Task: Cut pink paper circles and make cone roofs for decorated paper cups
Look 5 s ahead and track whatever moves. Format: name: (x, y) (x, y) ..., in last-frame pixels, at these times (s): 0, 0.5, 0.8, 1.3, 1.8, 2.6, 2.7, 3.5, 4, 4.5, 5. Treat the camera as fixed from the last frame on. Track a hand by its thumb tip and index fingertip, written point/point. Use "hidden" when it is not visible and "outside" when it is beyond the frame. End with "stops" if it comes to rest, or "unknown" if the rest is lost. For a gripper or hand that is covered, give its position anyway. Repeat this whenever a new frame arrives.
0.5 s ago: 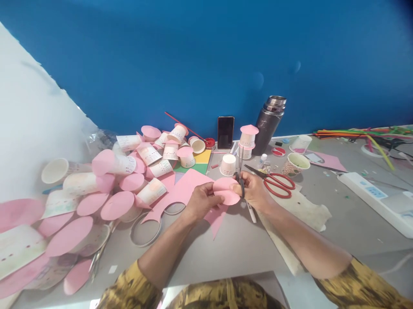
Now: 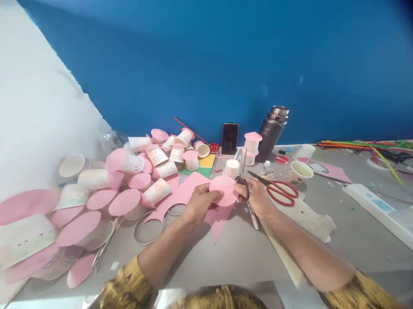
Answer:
pink paper circle: (223, 191) (202, 173) (205, 176) (206, 177) (205, 178) (205, 178) (205, 178) (206, 179) (206, 179) (202, 178) (224, 194)
black-handled scissors: (243, 179) (222, 196) (217, 198) (217, 197) (216, 198) (218, 199) (218, 199) (218, 200) (218, 200) (221, 200) hidden
left hand: (226, 193)/(225, 192) (204, 174)/(204, 174) (206, 179)/(209, 176) (206, 179)/(211, 177) (204, 179)/(206, 178) (203, 180)/(205, 182) (202, 180)/(205, 181) (204, 180)/(206, 179) (204, 180)/(204, 180) (200, 180)/(200, 177) (223, 198)/(223, 200)
right hand: (233, 185)/(237, 191) (221, 209)/(227, 210) (217, 215)/(229, 214) (216, 214)/(233, 215) (216, 216)/(232, 216) (217, 216)/(235, 219) (217, 217)/(234, 219) (216, 217)/(235, 219) (217, 215)/(235, 219) (220, 212)/(239, 213) (229, 207)/(231, 211)

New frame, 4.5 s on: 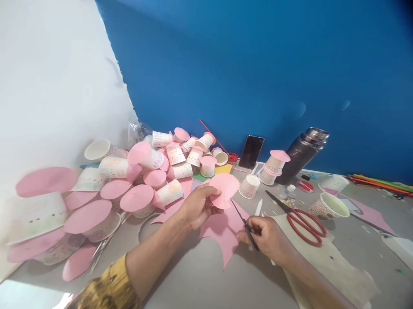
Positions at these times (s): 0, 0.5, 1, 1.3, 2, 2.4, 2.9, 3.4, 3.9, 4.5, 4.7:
pink paper circle: (223, 190) (245, 214) (245, 214) (249, 217) (246, 213) (237, 200) (242, 208) (234, 204) (244, 212) (237, 220) (239, 221)
black-handled scissors: (244, 222) hidden hidden hidden hidden (245, 231) (245, 231) (245, 231) (245, 231) hidden hidden
left hand: (220, 192)/(221, 188) (244, 219)/(242, 221) (244, 216)/(242, 218) (247, 218)/(248, 218) (246, 215)/(244, 213) (234, 202)/(228, 208) (243, 213)/(235, 214) (245, 210)/(241, 197) (247, 212)/(242, 197) (238, 214)/(236, 219) (242, 214)/(237, 218)
right hand: (235, 234)/(257, 239) (244, 228)/(246, 234) (244, 231)/(244, 235) (245, 232)/(246, 236) (246, 228)/(245, 226) (253, 206)/(250, 216) (251, 210)/(254, 216) (255, 208)/(254, 215) (249, 216)/(256, 225) (244, 222)/(249, 224) (246, 218)/(251, 226)

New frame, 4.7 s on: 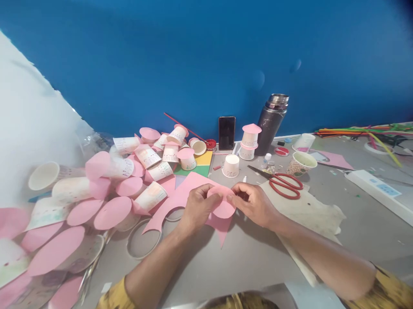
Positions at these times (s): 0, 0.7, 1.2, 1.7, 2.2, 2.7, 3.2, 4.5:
left hand: (223, 195)/(219, 200) (229, 198)/(224, 202) (227, 195)/(222, 200) (228, 195)/(223, 201) (229, 196)/(226, 198) stops

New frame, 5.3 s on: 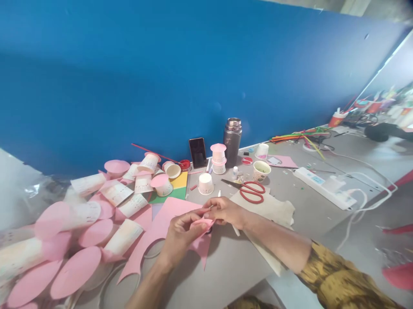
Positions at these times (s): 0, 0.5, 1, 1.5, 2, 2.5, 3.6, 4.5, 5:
pink paper circle: (205, 223) (192, 215) (187, 211) (191, 214) (194, 220) (196, 222) (194, 221) (199, 228) (199, 229)
small glue bottle with white cap: (236, 173) (236, 173) (233, 178) (202, 203) (204, 208) (201, 209) (212, 195) (213, 209) (212, 212)
left hand: (207, 224)/(206, 228) (196, 210)/(193, 220) (188, 208)/(187, 214) (191, 210)/(193, 213) (191, 212)/(196, 215) (193, 215)/(198, 218) (194, 212)/(192, 219) (199, 218)/(193, 228) (199, 220)/(192, 229)
right hand: (202, 218)/(203, 214) (233, 175)/(237, 169) (226, 182)/(225, 178) (207, 200)/(203, 200) (208, 206)/(205, 207) (211, 205)/(207, 214) (208, 200)/(211, 198) (199, 215)/(206, 222) (201, 217)/(205, 222)

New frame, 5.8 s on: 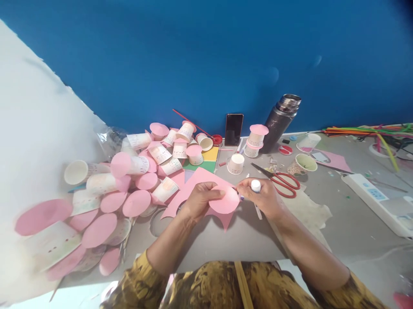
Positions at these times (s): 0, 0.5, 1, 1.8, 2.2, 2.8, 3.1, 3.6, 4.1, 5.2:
pink paper circle: (225, 199) (225, 204) (230, 206) (218, 197) (221, 202) (224, 203) (225, 202) (228, 202) (229, 211) (228, 208)
small glue bottle with white cap: (256, 186) (260, 201) (260, 204) (236, 194) (238, 196) (238, 194) (238, 194) (241, 193) (266, 189) (253, 200)
left hand: (228, 193)/(221, 197) (209, 189)/(224, 185) (238, 207)/(237, 195) (226, 194)/(225, 184) (230, 203)/(230, 186) (230, 204)/(234, 190) (231, 205)/(235, 191) (233, 207)/(233, 193) (230, 199)/(229, 197) (224, 197)/(221, 197)
right hand: (236, 189)/(237, 194) (235, 194)/(232, 199) (240, 194)/(235, 196) (237, 198)/(233, 191) (235, 197)/(233, 190) (237, 196)/(233, 191) (238, 196)/(233, 191) (238, 192)/(236, 189) (250, 193)/(249, 185) (239, 201)/(240, 205)

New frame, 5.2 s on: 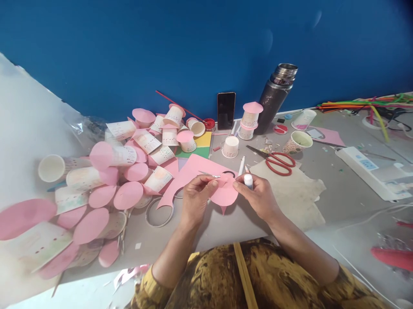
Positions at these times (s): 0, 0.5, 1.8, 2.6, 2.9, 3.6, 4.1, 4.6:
pink paper circle: (224, 191) (225, 194) (222, 188) (216, 174) (216, 173) (223, 185) stops
small glue bottle with white cap: (248, 181) (247, 186) (246, 175) (246, 159) (246, 157) (242, 165) (244, 172) (242, 185)
left hand: (219, 181)/(215, 181) (223, 183)/(220, 185) (222, 180)/(218, 188) (214, 162)/(208, 176) (213, 163)/(209, 176) (222, 172)/(216, 181) (219, 174)/(222, 177) (220, 179)/(225, 181)
right hand: (234, 183)/(236, 187) (234, 188)/(235, 191) (230, 178)/(230, 182) (229, 160)/(230, 166) (228, 159)/(228, 165) (225, 166)/(228, 174) (227, 171)/(230, 178) (227, 178)/(223, 180)

